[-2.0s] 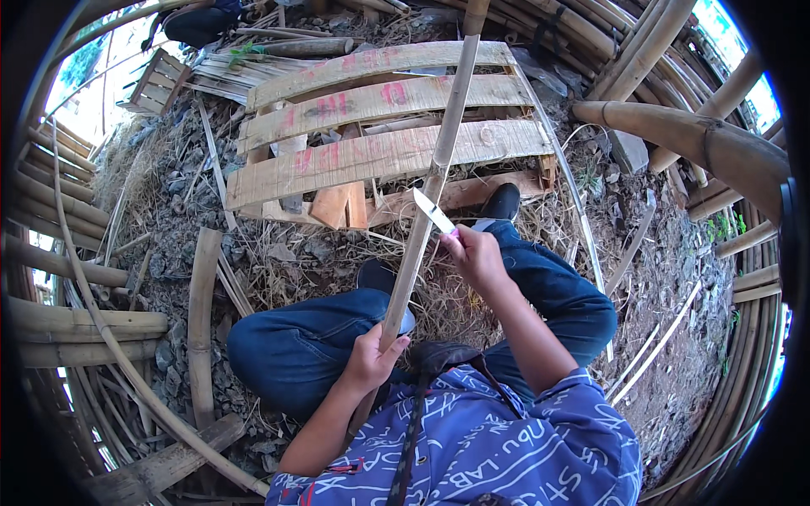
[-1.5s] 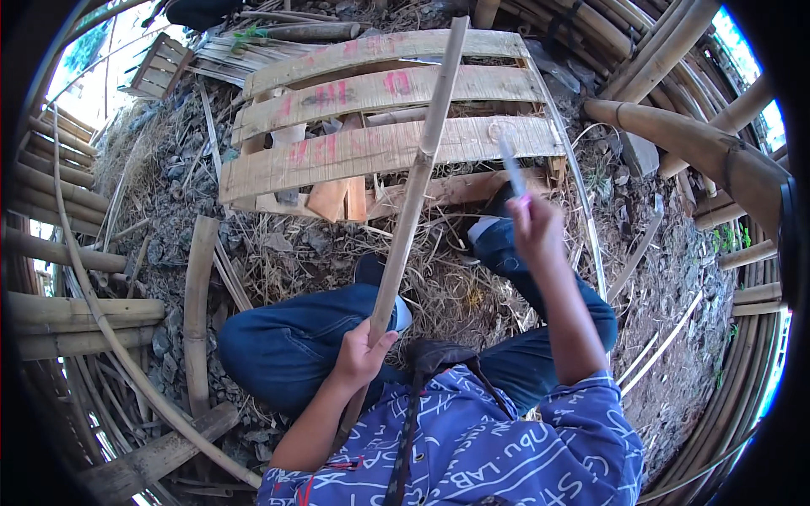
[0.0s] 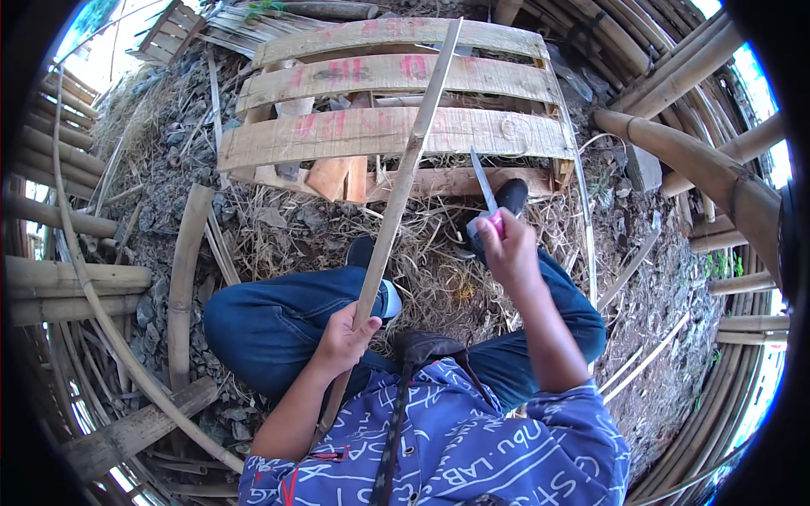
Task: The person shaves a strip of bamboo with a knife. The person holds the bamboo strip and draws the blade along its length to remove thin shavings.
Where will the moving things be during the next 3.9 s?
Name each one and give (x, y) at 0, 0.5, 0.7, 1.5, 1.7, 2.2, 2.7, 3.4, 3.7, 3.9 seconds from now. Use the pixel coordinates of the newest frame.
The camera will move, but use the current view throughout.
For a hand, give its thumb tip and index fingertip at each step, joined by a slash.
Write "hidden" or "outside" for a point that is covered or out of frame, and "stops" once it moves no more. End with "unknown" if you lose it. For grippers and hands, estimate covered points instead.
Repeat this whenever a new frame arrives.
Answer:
long bamboo strip: (394, 218) (355, 217) (361, 221) (393, 217) (396, 218) (399, 231) (407, 236) (392, 221) (387, 217) (390, 224)
pink-handled knife: (491, 206) (499, 225) (495, 237) (495, 233) (470, 212) (409, 206) (468, 160) (606, 164) (448, 228) (391, 238)
left hand: (378, 316)/(377, 318) (352, 306)/(340, 286) (360, 316)/(347, 287) (377, 296)/(377, 294) (373, 288)/(376, 298) (375, 287)/(378, 306) (375, 292)/(375, 306) (363, 286)/(366, 298) (362, 278)/(366, 289) (368, 277)/(370, 295)
right hand: (475, 218)/(489, 230) (489, 243)/(472, 274) (529, 245)/(495, 298) (501, 246)/(481, 288) (441, 234)/(447, 236) (418, 214)/(442, 221) (473, 168)/(500, 177) (588, 160)/(586, 184) (447, 229)/(445, 260) (393, 259)/(396, 267)

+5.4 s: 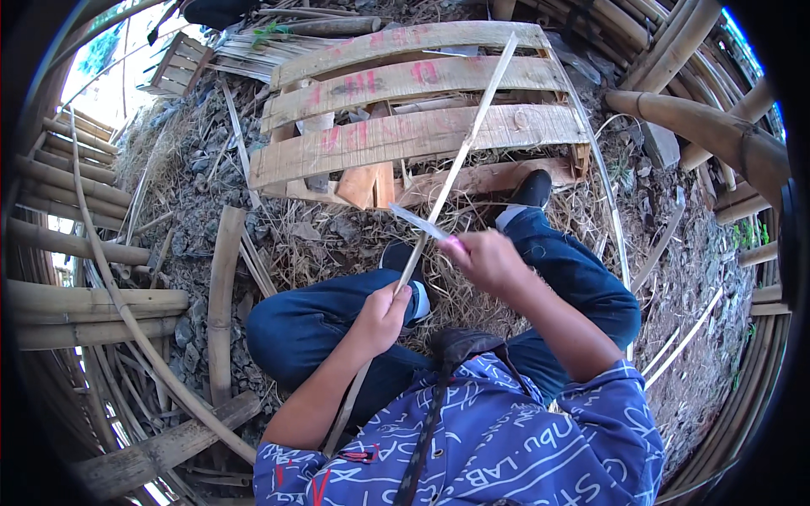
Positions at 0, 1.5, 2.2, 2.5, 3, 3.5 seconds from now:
pink-handled knife: (437, 233) (442, 193) (465, 164) (431, 209) (436, 198) (439, 195)
left hand: (407, 281)/(405, 299) (401, 280)/(400, 288) (400, 283)/(401, 303) (392, 281)/(390, 313) stops
right hand: (447, 231)/(463, 241) (463, 179)/(484, 195) (479, 163)/(500, 179) (445, 208)/(465, 217) (440, 209)/(462, 211) (446, 202)/(471, 203)

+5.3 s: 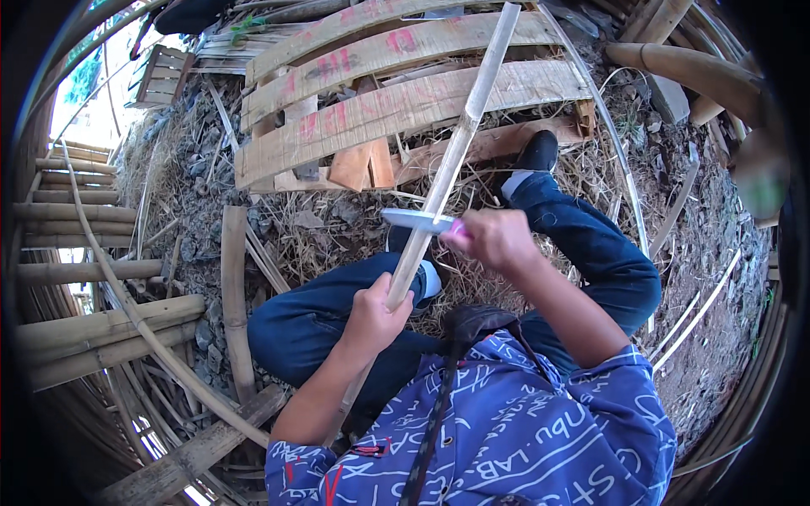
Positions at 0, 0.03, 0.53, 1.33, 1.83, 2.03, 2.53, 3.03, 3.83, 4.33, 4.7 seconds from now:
long bamboo strip: (427, 224) (425, 226) (423, 227) (426, 226) (421, 224) (422, 224) (412, 217) (417, 209) (411, 209) (393, 217) (427, 236)
pink-handled knife: (435, 224) (441, 214) (475, 163) (466, 174) (459, 165) (467, 160) (453, 147) (493, 109) (640, 119) (538, 158) (463, 223)
left hand: (410, 291)/(392, 296) (410, 291)/(392, 296) (402, 300)/(386, 303) (409, 314)/(408, 304) (409, 301)/(400, 300) (408, 302)/(397, 303) (407, 299)/(406, 284) (406, 296)/(404, 284) (403, 295)/(400, 286) (405, 269)/(398, 276) (432, 278)/(431, 283)
right hand: (442, 233)/(472, 231) (445, 230)/(474, 227) (478, 178)/(503, 180) (463, 175)/(457, 199) (465, 171)/(477, 201) (472, 171)/(497, 177) (460, 159)/(429, 180) (452, 124)/(457, 123) (600, 113)/(604, 130) (524, 169)/(522, 200) (470, 226)/(475, 262)

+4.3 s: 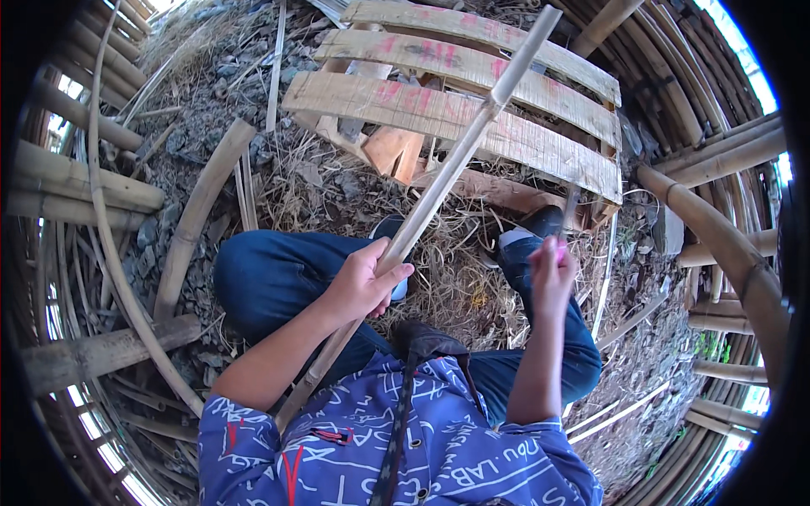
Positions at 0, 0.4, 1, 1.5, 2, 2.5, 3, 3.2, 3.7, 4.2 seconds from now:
long bamboo strip: (424, 213) (449, 244) (445, 251) (452, 229) (444, 236) (427, 236) (429, 235) (436, 236) stops
pink-handled knife: (564, 228) (487, 249) (494, 258) (451, 222) (450, 226) (517, 196) (440, 237) (427, 242) (432, 241) (457, 226)
left hand: (412, 264)/(399, 267) (437, 284)/(430, 287) (435, 261)/(438, 276) (437, 250)/(437, 271) (433, 252)/(432, 274) (409, 265)/(406, 286) (417, 260)/(411, 282) (418, 265)/(404, 284) (421, 265)/(406, 290) (419, 268)/(405, 292)
right hand: (550, 230)/(534, 254) (493, 254)/(477, 287) (492, 259)/(485, 286) (452, 234)/(461, 253) (449, 237)/(473, 249) (515, 207)/(523, 226) (441, 250)/(448, 268) (431, 251)/(449, 267) (433, 254)/(463, 257) (455, 238)/(485, 240)

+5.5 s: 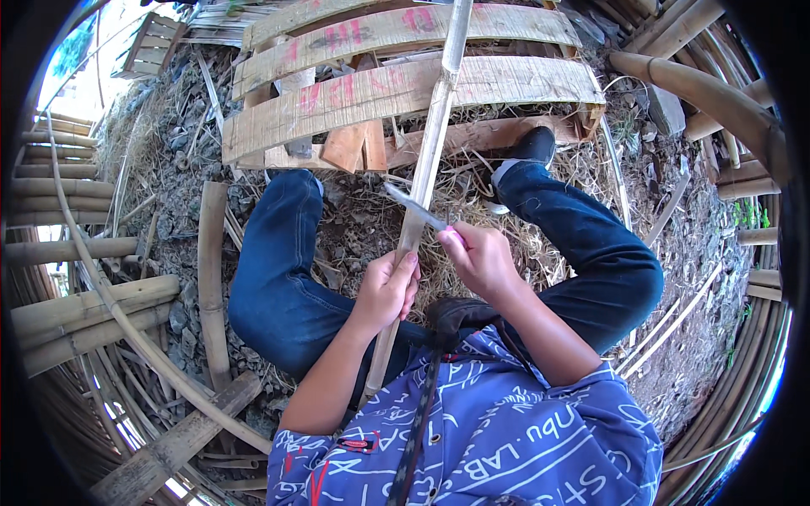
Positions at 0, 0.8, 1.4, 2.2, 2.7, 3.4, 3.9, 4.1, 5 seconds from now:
long bamboo strip: (421, 192) (425, 213) (407, 219) (395, 209) (403, 223) (405, 216) (403, 211) (405, 212) (410, 208)
pink-handled knife: (430, 220) (471, 150) (457, 168) (412, 247) (417, 196) (456, 140) (424, 170) (442, 146) (440, 149)
left hand: (413, 249)/(414, 273) (410, 267)/(409, 290) (380, 290)/(378, 314) (378, 275)/(386, 301) (391, 281)/(392, 302) stops
right hand: (440, 231)/(456, 241) (471, 164)/(495, 173) (463, 178)/(490, 180) (422, 255)/(440, 263) (422, 215)/(450, 215) (456, 153)/(474, 164) (439, 176)/(458, 192) (450, 158)/(474, 171) (453, 164)/(477, 170)

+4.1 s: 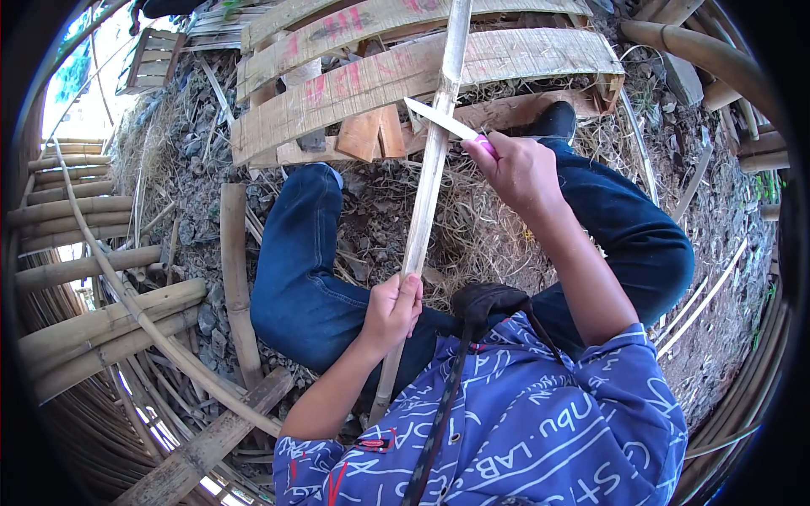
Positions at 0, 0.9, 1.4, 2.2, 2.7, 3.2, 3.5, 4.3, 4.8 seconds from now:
long bamboo strip: (425, 200) (430, 196) (431, 225) (423, 258) (451, 239) (431, 212) (421, 215) (428, 213) (435, 212)
pink-handled knife: (458, 129) (457, 133) (494, 174) (476, 183) (476, 185) (465, 99) (458, 188) (443, 168) (473, 101)
left hand: (413, 272)/(417, 295) (414, 272)/(418, 293) (417, 270)/(428, 294) (417, 305)/(422, 306) (450, 281)/(446, 287) (429, 255)/(433, 266) (442, 247)/(430, 255) (437, 242)/(419, 245) (433, 252)/(417, 259)
right hand: (468, 141)/(493, 153) (471, 147)/(497, 151) (493, 187)/(505, 208) (442, 221)/(449, 232) (450, 215)/(458, 226) (446, 126)/(458, 149) (458, 197)/(477, 223) (449, 186)/(489, 196) (474, 115)/(503, 128)

